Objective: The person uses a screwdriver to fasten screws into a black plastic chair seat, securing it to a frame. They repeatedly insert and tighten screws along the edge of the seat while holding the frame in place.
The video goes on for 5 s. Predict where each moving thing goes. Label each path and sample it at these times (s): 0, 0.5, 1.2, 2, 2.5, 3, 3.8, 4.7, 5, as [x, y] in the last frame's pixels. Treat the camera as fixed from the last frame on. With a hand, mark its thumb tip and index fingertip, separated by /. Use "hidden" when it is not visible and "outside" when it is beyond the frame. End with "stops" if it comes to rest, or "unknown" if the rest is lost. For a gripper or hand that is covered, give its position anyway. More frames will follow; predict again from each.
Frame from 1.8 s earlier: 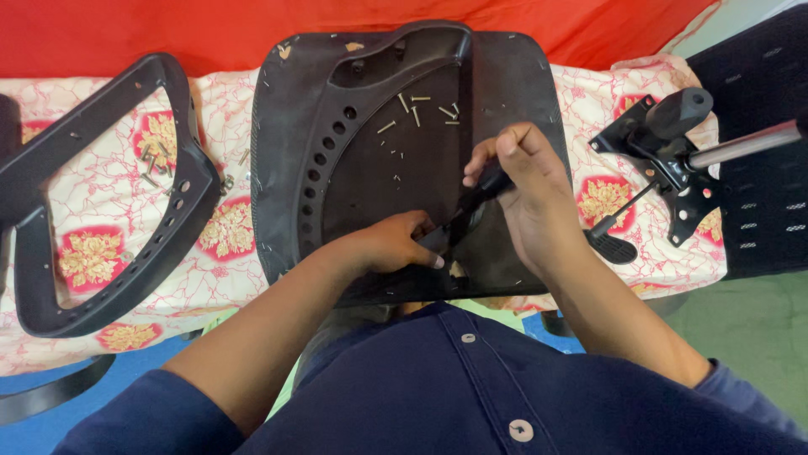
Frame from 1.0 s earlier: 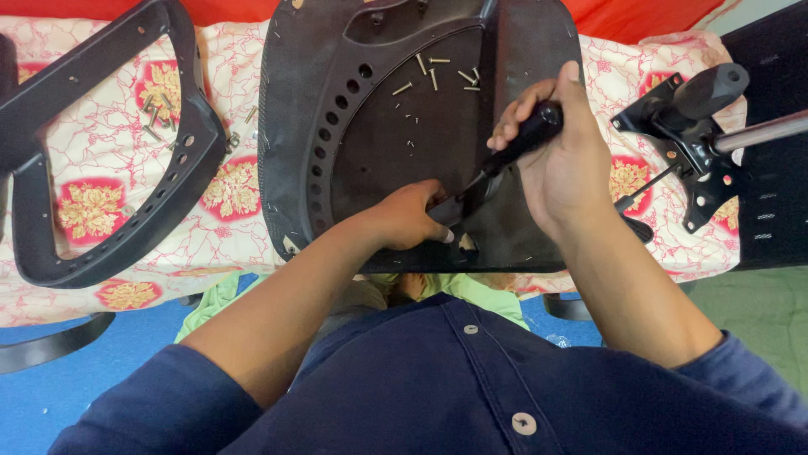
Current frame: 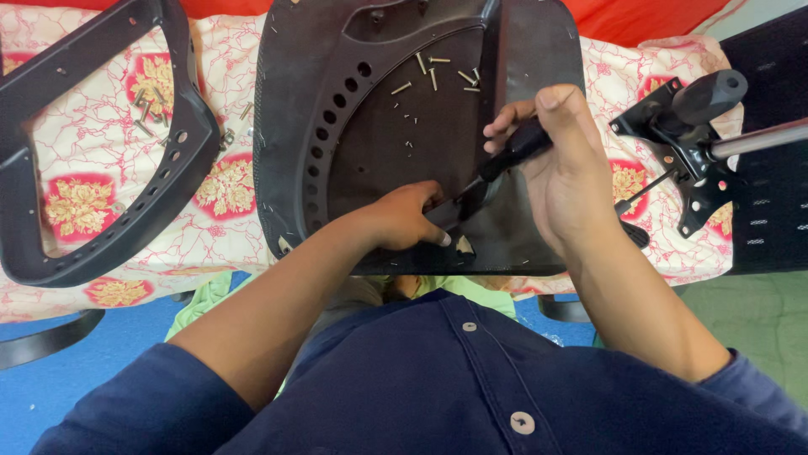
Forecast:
black-handled screwdriver: [505, 158] [499, 161] [523, 169] [556, 171] [557, 171] [558, 166] [545, 155] [553, 158] [550, 166]
black plastic perforated armrest: [391, 119] [394, 119] [405, 126] [437, 130] [432, 137] [429, 133] [420, 135] [430, 132] [428, 132]
left hand: [445, 242]/[441, 208] [446, 245]/[442, 204] [456, 245]/[452, 224] [481, 240]/[480, 225] [477, 221]/[476, 218] [470, 220]/[477, 211] [472, 218]/[477, 215] [478, 217]/[484, 211] [478, 218]/[485, 211]
right hand: [561, 98]/[538, 110] [531, 107]/[512, 99] [524, 164]/[530, 153] [549, 189]/[574, 147] [550, 169]/[574, 157] [542, 171]/[562, 150] [533, 165]/[553, 132] [563, 166]/[566, 133] [549, 164]/[562, 127]

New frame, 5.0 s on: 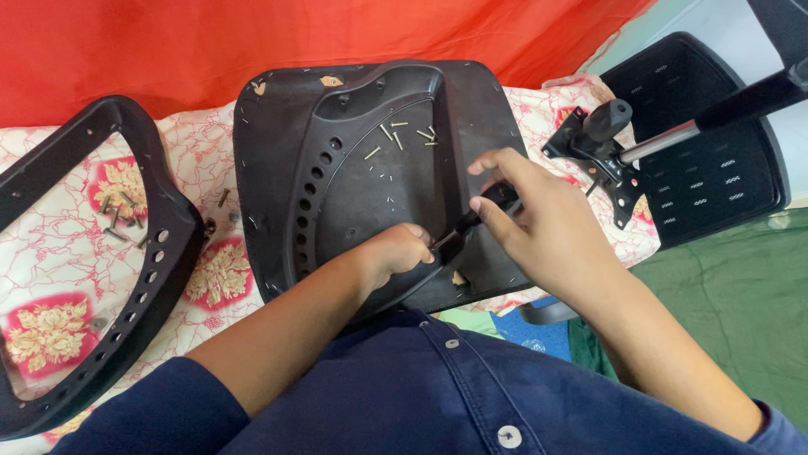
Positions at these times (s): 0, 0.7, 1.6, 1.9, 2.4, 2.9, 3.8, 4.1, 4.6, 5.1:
black-handled screwdriver: [480, 211] [478, 203] [486, 221] [492, 216] [527, 201] [511, 202] [461, 293] [461, 295] hidden hidden
black plastic perforated armrest: [372, 183] [374, 182] [368, 178] [363, 178] [365, 180] [362, 179] [331, 194] [330, 201] [344, 204] [365, 196]
left hand: [434, 257]/[440, 249] [433, 258]/[439, 252] [423, 254]/[432, 239] [424, 255]/[431, 241] [421, 251]/[420, 247] [423, 247]/[421, 245] [390, 264]/[389, 259] [385, 268]/[387, 266] [370, 244]/[372, 246] [351, 199]/[351, 197]
right hand: [479, 210]/[483, 176] [503, 170]/[494, 153] [546, 164]/[501, 205] [570, 156]/[513, 204] [607, 141]/[543, 197] [472, 188]/[480, 180] [398, 254]/[404, 268] [400, 263]/[393, 265] [418, 251]/[414, 251] [435, 242]/[435, 246]

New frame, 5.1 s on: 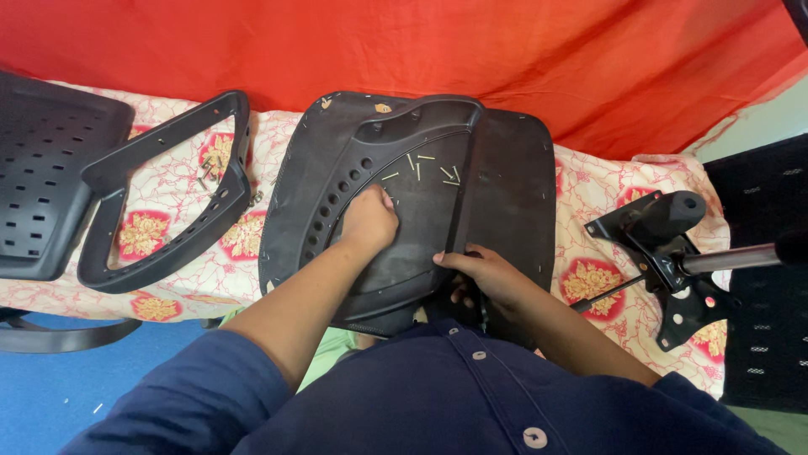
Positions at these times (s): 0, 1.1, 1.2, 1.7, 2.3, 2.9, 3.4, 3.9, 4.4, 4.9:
black-handled screwdriver: hidden [476, 162] [464, 173] [441, 193] [436, 207] [451, 212] [477, 213] [535, 238] [563, 264] [606, 129]
black plastic perforated armrest: [391, 205] [360, 186] [351, 186] [343, 182] [340, 185] [340, 181] [326, 179] stops
black plastic perforated armrest: [168, 196] [168, 196] [168, 196] [130, 191] [136, 194] [145, 185] [188, 133] [333, 135] [391, 167] [355, 185]
left hand: [385, 208]/[385, 206] [349, 169]/[329, 178] [329, 156]/[306, 169] [255, 169]/[223, 159] [255, 212]/[201, 185] [262, 208]/[221, 193] [306, 201]/[273, 165] [409, 242]/[388, 180] [452, 276]/[440, 218] [422, 283]/[400, 228]
right hand: [439, 258]/[443, 266] [450, 151]/[450, 159] [450, 146]/[450, 155] [454, 160]/[445, 165] [454, 174]/[445, 175] [471, 180]/[465, 178] [501, 176]/[493, 179] [555, 184]/[550, 188] [566, 207]/[558, 209] [700, 58]/[652, 87]

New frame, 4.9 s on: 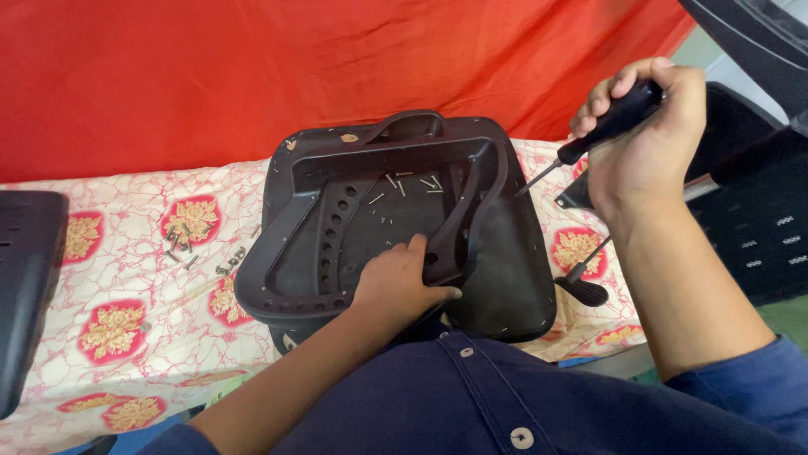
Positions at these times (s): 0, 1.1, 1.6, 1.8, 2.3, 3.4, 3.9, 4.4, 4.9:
black-handled screwdriver: [601, 130] [543, 149] [534, 155] [528, 156] [515, 159] [501, 133] [504, 127] [515, 143] [520, 137]
black plastic perforated armrest: [376, 221] [379, 241] [379, 238] [379, 240] [378, 239] [371, 220] [367, 217] [361, 221] [358, 230]
left hand: [456, 298]/[418, 253] [483, 312]/[438, 262] [485, 307]/[438, 267] [484, 313]/[437, 265] [477, 319]/[436, 263] [472, 290]/[430, 238] [471, 289]/[430, 237] [472, 289]/[430, 234] [472, 297]/[435, 248]
right hand: [667, 65]/[630, 91] [591, 90]/[569, 112] [573, 104]/[553, 124] [564, 106]/[545, 122] [549, 106]/[533, 120] [537, 73]/[512, 95] [545, 60]/[517, 85] [543, 85]/[537, 115] [575, 76]/[535, 107]

